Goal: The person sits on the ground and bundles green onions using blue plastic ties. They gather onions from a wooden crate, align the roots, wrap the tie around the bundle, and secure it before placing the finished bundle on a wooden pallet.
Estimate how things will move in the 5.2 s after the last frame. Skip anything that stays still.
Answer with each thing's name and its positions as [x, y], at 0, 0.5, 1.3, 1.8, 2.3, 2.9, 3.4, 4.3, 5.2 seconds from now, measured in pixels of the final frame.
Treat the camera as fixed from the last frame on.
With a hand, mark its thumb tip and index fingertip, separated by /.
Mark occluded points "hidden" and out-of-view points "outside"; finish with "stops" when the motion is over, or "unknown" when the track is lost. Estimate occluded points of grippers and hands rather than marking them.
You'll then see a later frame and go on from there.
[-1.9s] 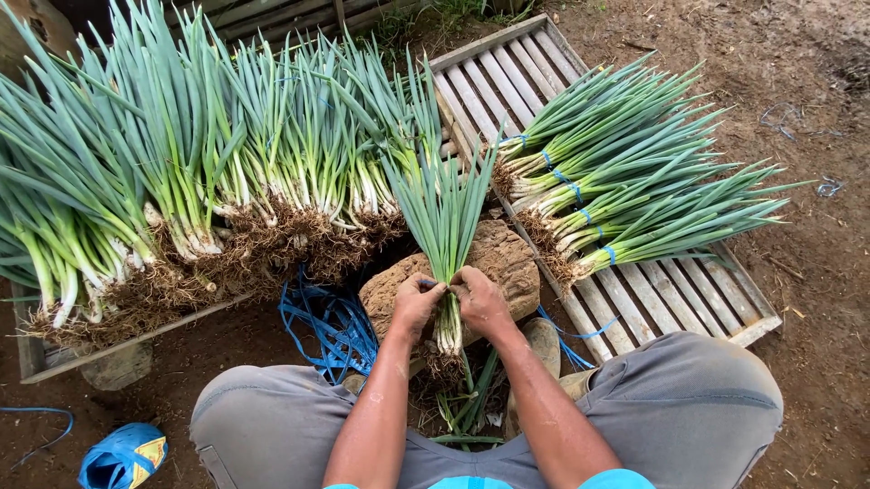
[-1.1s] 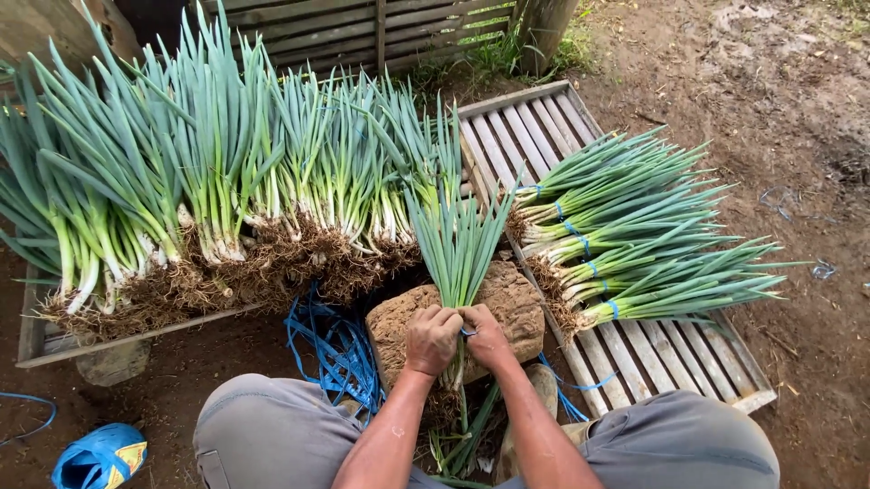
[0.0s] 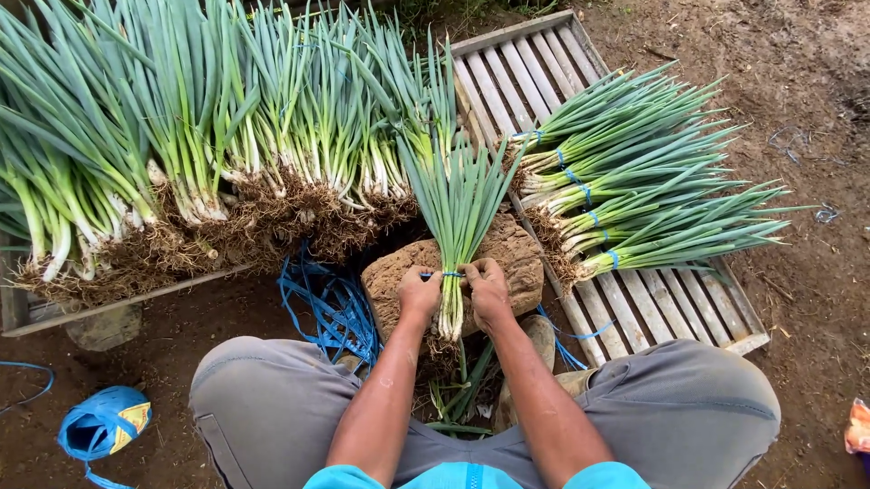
large bundle of green onions: [457, 228] [464, 210] [461, 234] stops
blue plastic tie: [451, 274] [461, 283] [461, 289] [460, 287] stops
left hand: [445, 277]/[439, 275] [451, 283]/[450, 283] [455, 287]/[451, 286] [447, 284]/[443, 287] [405, 267]/[410, 277] [447, 280]/[439, 259] [442, 285]/[442, 288] [449, 289]/[452, 287] [452, 289]/[450, 289]
right hand: [468, 262]/[466, 265] [478, 266]/[478, 273] [486, 276]/[482, 278] [486, 272]/[480, 277] [481, 277]/[477, 283] [476, 279]/[473, 285] [464, 283]/[464, 287] [459, 269]/[458, 272] [459, 291]/[458, 293]

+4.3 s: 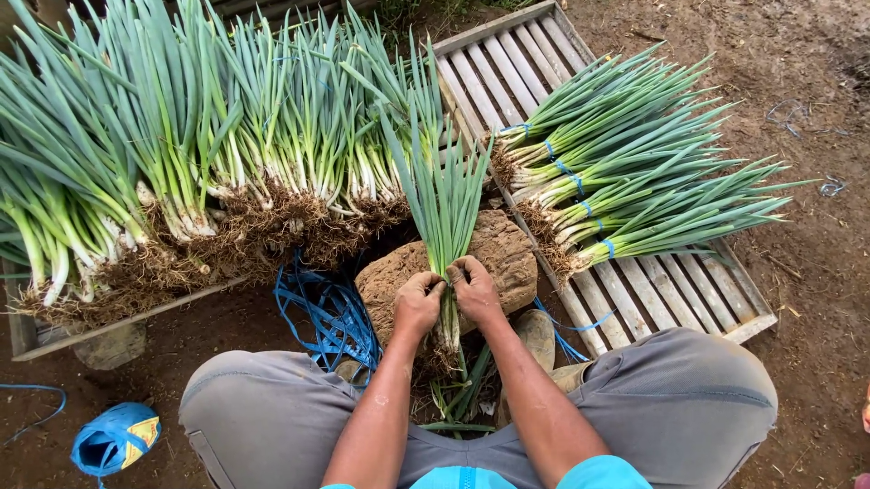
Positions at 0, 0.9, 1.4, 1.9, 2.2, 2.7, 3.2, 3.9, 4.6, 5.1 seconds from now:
left hand: [441, 286]/[444, 284] [446, 286]/[444, 286] [443, 285]/[442, 285] [445, 291]/[439, 287] [444, 290]/[439, 290] [438, 285]/[441, 287] [445, 290]/[445, 290] [449, 291]/[447, 287] [434, 290]/[434, 291] [434, 265]/[431, 270]
right hand: [449, 266]/[449, 269] [451, 288]/[449, 290] [449, 286]/[452, 291] [448, 288]/[453, 294] [448, 289]/[449, 292] [450, 287]/[446, 286] [448, 285]/[448, 283] [451, 286]/[449, 285] [459, 289]/[459, 286] [440, 280]/[468, 263]

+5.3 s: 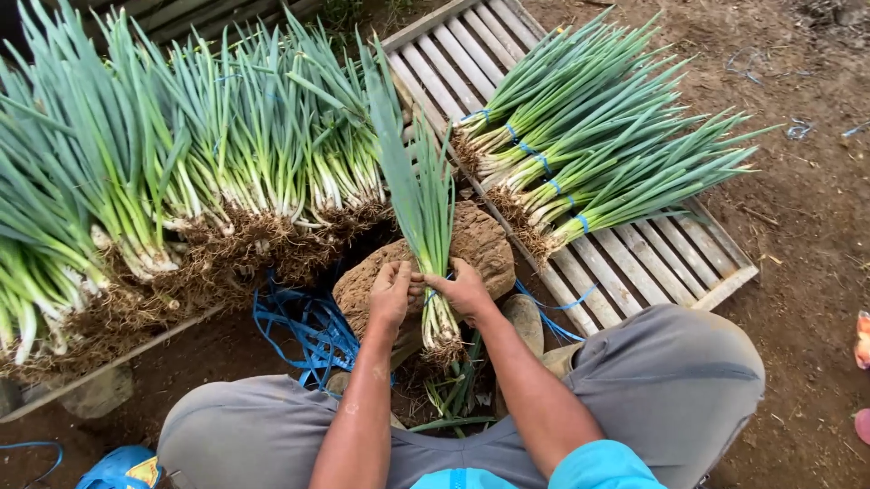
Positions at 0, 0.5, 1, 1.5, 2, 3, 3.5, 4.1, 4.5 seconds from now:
large bundle of green onions: [427, 228] [407, 223] [432, 217] [582, 152] [675, 135] [656, 206] [657, 214] [629, 220] [629, 220]
blue plastic tie: [430, 289] [417, 303] [435, 315] [500, 257] [603, 197] [601, 241] stops
left hand: [406, 262]/[412, 268] [403, 237]/[422, 242] [448, 256]/[437, 245] [565, 235]/[545, 172] [605, 177]/[576, 110] [498, 284]/[489, 291] [495, 286]/[493, 288] [343, 273]/[338, 283] [322, 274]/[320, 271]
right hand: [426, 275]/[444, 264] [414, 294]/[416, 278] [455, 235]/[466, 227] [543, 158]/[543, 164] [670, 132]/[673, 139] [628, 223]/[647, 244] [629, 224]/[647, 244] [544, 171]/[546, 176] [508, 231]/[514, 225]

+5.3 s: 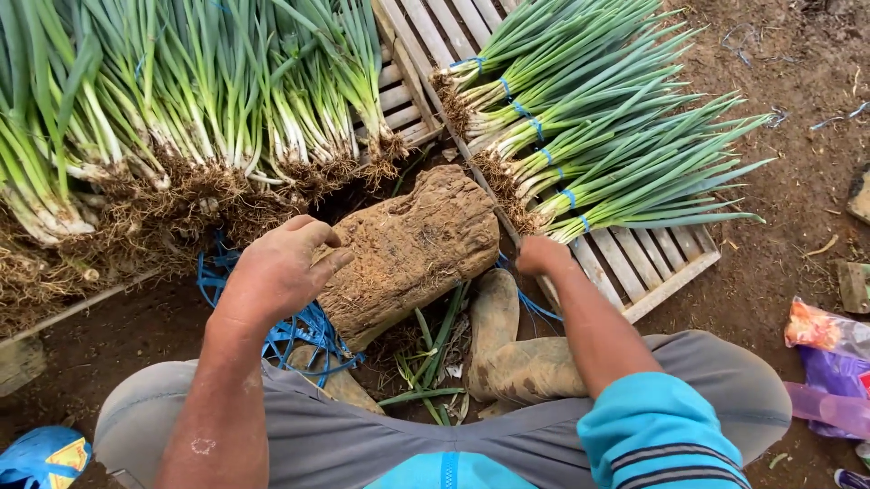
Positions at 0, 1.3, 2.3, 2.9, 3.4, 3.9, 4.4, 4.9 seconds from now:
blue plastic tie: [508, 261] [356, 192] [391, 204] [335, 213] [326, 198] [385, 242] stops
left hand: [346, 254]/[337, 249] [329, 211]/[341, 216] [384, 222]/[401, 227] [332, 198]/[344, 189] [267, 191]/[275, 198] [324, 266]/[316, 265] [324, 272]/[314, 273] [323, 273]/[316, 274]
right hand: [521, 263]/[525, 264] [529, 90]/[537, 82] [380, 190]/[394, 198] [410, 241]/[409, 249] [430, 192]/[433, 200] [454, 216]/[458, 211] [467, 209]/[460, 198] [442, 212]/[445, 205]

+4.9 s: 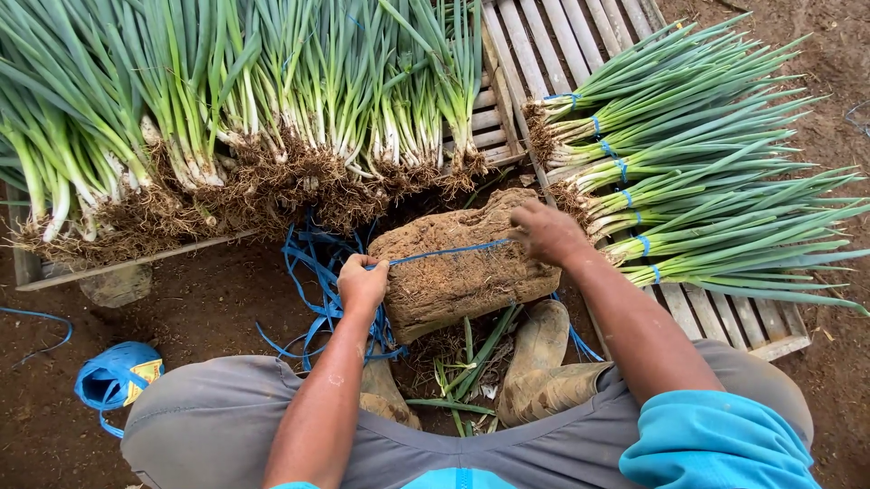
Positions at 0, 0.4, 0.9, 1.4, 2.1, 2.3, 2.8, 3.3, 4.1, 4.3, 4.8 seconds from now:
small bunch of green onions: [458, 95] [458, 95] [458, 95] [458, 95] [458, 95] [458, 95] [458, 95] [458, 95] [446, 76] [451, 86] [410, 99]
left hand: [387, 266]/[381, 266] [382, 269]/[380, 268] [387, 258]/[388, 237] [462, 291]/[447, 252] [455, 302]/[436, 255] [453, 302]/[435, 252] [442, 296]/[425, 243] [318, 213]/[319, 225] [341, 175]/[333, 184] [345, 171]/[336, 182] [379, 134]/[374, 148]
right hand: [509, 233]/[512, 227] [481, 247]/[486, 241] [479, 243]/[485, 236] [479, 245]/[483, 236] [481, 242]/[496, 230] [483, 237]/[499, 228] [491, 225]/[503, 218] [439, 205]/[447, 197] [432, 140]/[462, 124] [448, 137]/[460, 137] [402, 153]/[427, 155]

